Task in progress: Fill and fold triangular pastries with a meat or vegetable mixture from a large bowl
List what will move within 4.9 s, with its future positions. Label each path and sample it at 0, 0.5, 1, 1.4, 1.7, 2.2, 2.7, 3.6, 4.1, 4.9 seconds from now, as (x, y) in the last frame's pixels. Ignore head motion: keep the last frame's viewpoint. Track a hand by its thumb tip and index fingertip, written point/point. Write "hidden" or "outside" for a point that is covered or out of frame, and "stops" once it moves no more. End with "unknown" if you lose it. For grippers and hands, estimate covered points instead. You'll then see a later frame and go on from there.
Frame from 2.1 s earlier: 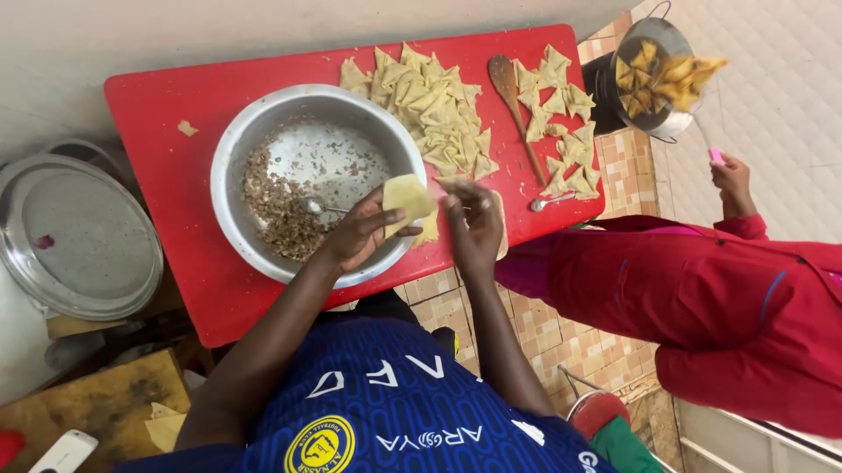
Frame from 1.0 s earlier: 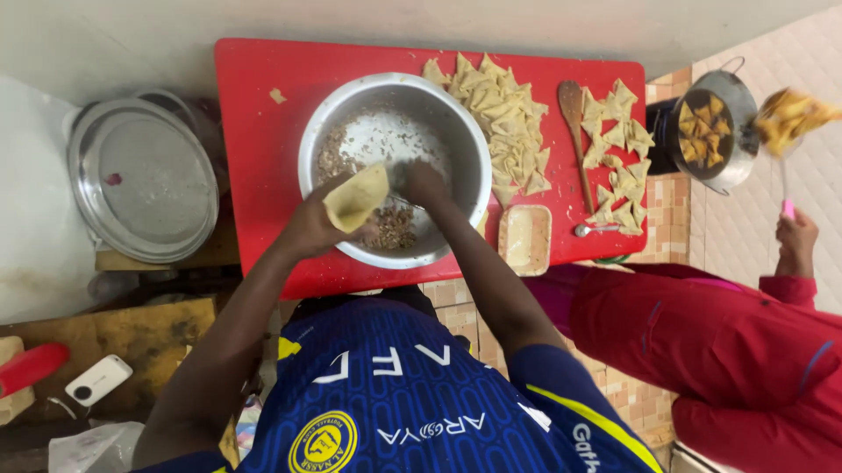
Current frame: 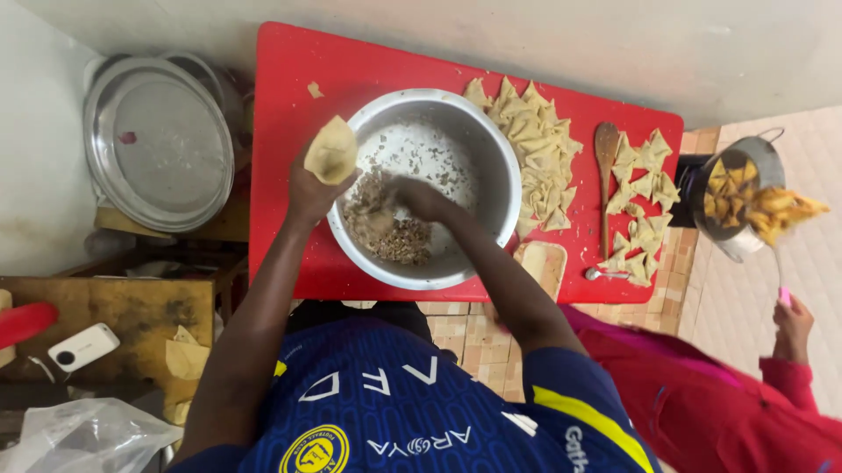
metal filling spoon: (382, 210) (421, 198) (455, 176) (434, 245) (434, 245) (434, 245) (434, 245) (434, 245) hidden hidden
pale samosa pastry wrapper: (330, 152) (348, 175) (409, 208) (404, 224) (422, 222) (420, 209) (428, 235) (483, 214) (462, 230) (496, 251)
left hand: (360, 177)/(328, 138) (364, 201)/(342, 155) (422, 235)/(421, 190) (410, 254)/(408, 206) (432, 255)/(428, 218) (429, 249)/(432, 225) (435, 253)/(437, 243) (487, 218)/(487, 202) (464, 237)/(472, 216) (486, 265)/(493, 231)
right hand: (398, 195)/(392, 186) (455, 210)/(442, 198) (469, 203)/(466, 197) (436, 212)/(440, 184) (454, 217)/(467, 205) (441, 258)/(446, 213) (439, 253)/(454, 228) (506, 306)/(519, 290) (517, 281)/(540, 276) (498, 274)/(525, 257)

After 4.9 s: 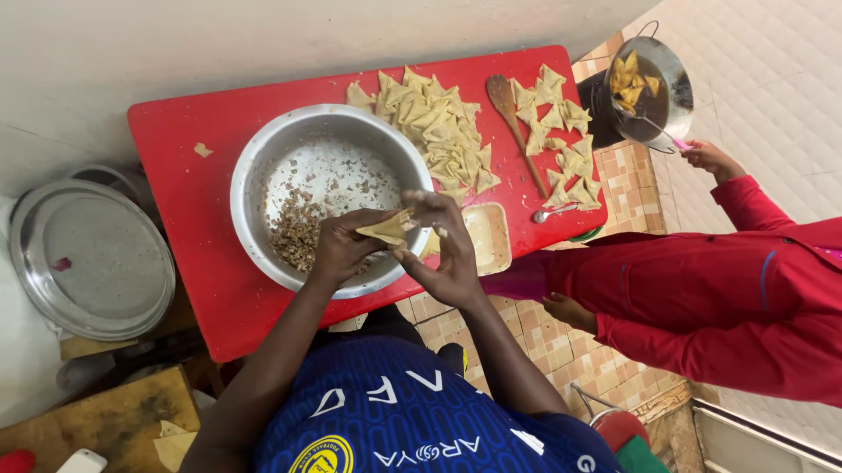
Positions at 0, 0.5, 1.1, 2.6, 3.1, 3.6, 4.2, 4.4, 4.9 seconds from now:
metal filling spoon: hidden hidden hidden hidden hidden (360, 230) (358, 185) (357, 248) (357, 248)
pale samosa pastry wrapper: (389, 229) (433, 219) hidden hidden hidden hidden hidden hidden hidden
pale samosa pastry wrapper: hidden hidden hidden (376, 247) (276, 234) (268, 212) (322, 216) (328, 232) (317, 212)
left hand: (396, 246)/(390, 212) (444, 229)/(438, 201) (471, 211)/(473, 189) (366, 243)/(355, 197) (299, 265)/(273, 206) (293, 244)/(259, 188) (335, 247)/(324, 193) (341, 263)/(315, 192) (354, 244)/(336, 215)
right hand: (390, 248)/(404, 223) (435, 238)/(464, 214) (423, 253)/(419, 240) (374, 227)/(378, 205) (358, 249)/(364, 248) (368, 219)/(370, 224) (381, 212)/(378, 210) (347, 225)/(354, 208) (351, 249)/(330, 212)

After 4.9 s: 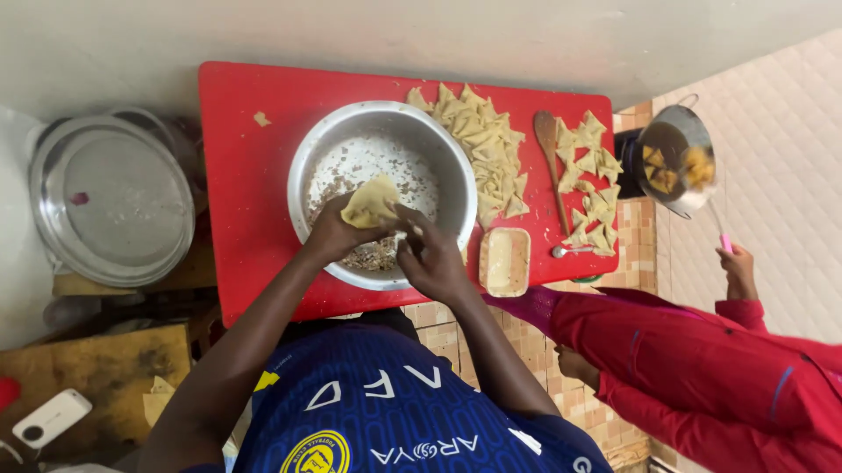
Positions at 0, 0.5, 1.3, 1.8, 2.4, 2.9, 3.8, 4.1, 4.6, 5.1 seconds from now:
pale samosa pastry wrapper: (371, 204) (386, 217) (433, 232) (437, 212) (446, 242) (473, 240) hidden hidden hidden hidden
pale samosa pastry wrapper: hidden hidden hidden hidden hidden hidden (477, 226) (472, 234) (468, 230) (433, 226)
left hand: (394, 241)/(380, 210) (394, 244)/(391, 235) (439, 229)/(438, 220) (438, 223)/(439, 202) (443, 250)/(445, 220) (481, 256)/(480, 221) (491, 197)/(495, 183) (448, 210)/(453, 197) (453, 240)/(460, 214) (416, 228)/(408, 210)
right hand: (401, 246)/(393, 206) (397, 235)/(403, 222) (481, 261)/(490, 251) (473, 286)/(484, 278) (458, 272)/(480, 238) (471, 256)/(498, 242) (435, 256)/(434, 248) (451, 241)/(451, 244) (494, 228)/(497, 217) (432, 233)/(440, 220)

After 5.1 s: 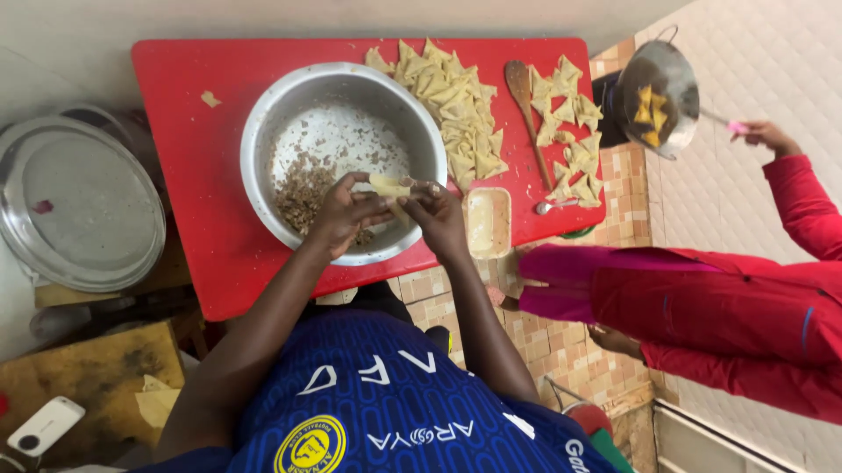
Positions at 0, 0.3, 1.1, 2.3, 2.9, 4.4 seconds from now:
metal filling spoon: hidden hidden hidden (365, 170) (375, 161) (351, 227)
pale samosa pastry wrapper: (391, 189) (376, 170) (354, 187) (228, 168) (286, 162) (321, 176)
left hand: (383, 196)/(375, 178) (370, 187)/(361, 164) (360, 207)/(342, 162) (283, 203)/(249, 136) (316, 202)/(295, 147) (357, 204)/(356, 191)
right hand: (401, 200)/(409, 185) (387, 195)/(401, 182) (363, 181)/(367, 173) (368, 170)/(364, 169) (393, 172)/(387, 170) (343, 189)/(344, 178)

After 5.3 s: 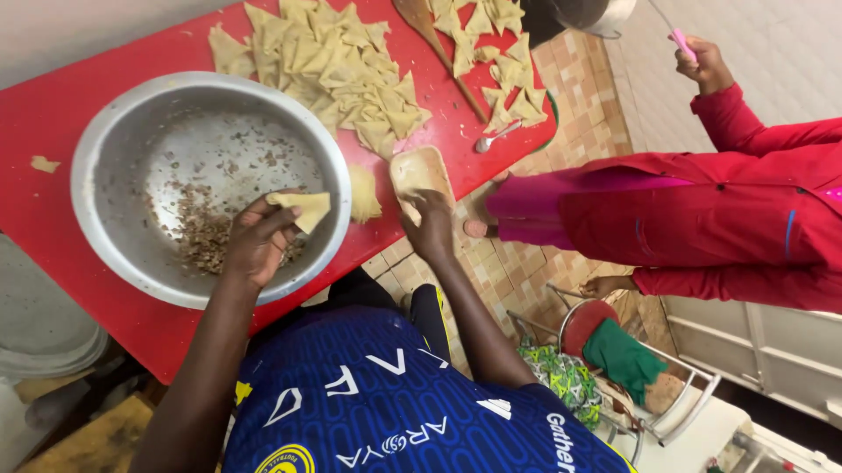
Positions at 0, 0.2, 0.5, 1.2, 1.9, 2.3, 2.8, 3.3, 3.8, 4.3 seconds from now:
metal filling spoon: (291, 235) (291, 235) (291, 235) (291, 235) (291, 235) (291, 235) hidden hidden hidden (285, 209)
pale samosa pastry wrapper: (303, 208) (298, 193) (278, 195) (248, 205) (372, 69) hidden hidden hidden hidden hidden
pale samosa pastry wrapper: (363, 192) (363, 192) (363, 192) (363, 192) (363, 192) (363, 192) (353, 139) (294, 215) (222, 241) (167, 251)
left hand: (298, 210)/(297, 192) (293, 200)/(286, 181) (289, 204)/(283, 181) (259, 207)/(256, 197) (373, 86)/(367, 90) (348, 125)/(339, 100) (313, 227)/(311, 196) (275, 228)/(257, 202) (238, 273)/(202, 218) (187, 297)/(128, 242)
right hand: (397, 218)/(401, 200) (407, 232)/(411, 207) (403, 219)/(412, 205) (257, 255)/(270, 244) (402, 200)/(408, 183) (346, 217)/(344, 209) (350, 168)/(351, 154) (286, 228)/(290, 209) (193, 220)/(186, 203) (291, 221)/(288, 216)

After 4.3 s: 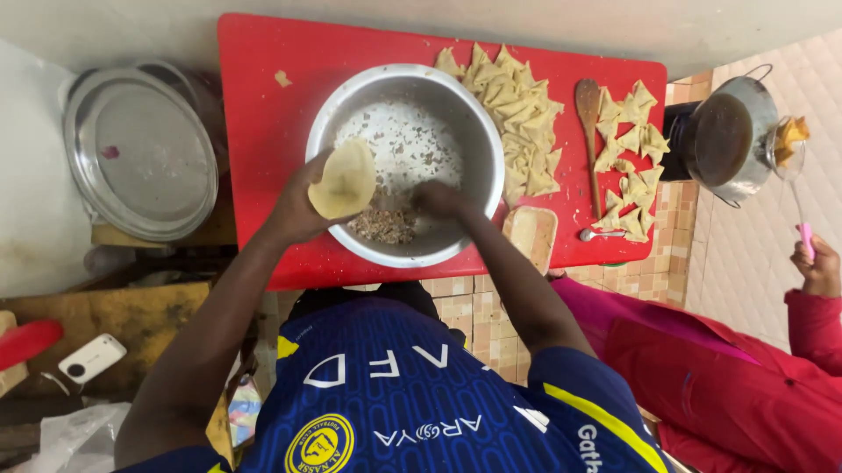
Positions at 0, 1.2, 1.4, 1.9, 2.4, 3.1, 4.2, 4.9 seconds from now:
metal filling spoon: (401, 200) hidden hidden hidden hidden hidden hidden (427, 206)
pale samosa pastry wrapper: (343, 180) (390, 196) (386, 196) (394, 174) (398, 193) (441, 205) (458, 225) (426, 179)
left hand: (345, 221)/(333, 158) (387, 228)/(382, 154) (395, 229)/(391, 157) (412, 212)/(406, 183) (423, 222)/(427, 209) (446, 205)/(448, 192) (454, 239)/(457, 209) (428, 186)/(427, 172)
right hand: (415, 210)/(411, 206) (419, 197)/(418, 199) (398, 180)/(414, 150) (420, 219)/(410, 172) (415, 209)/(423, 192) (510, 244)/(520, 235) (467, 247)/(498, 214) (428, 214)/(443, 200)

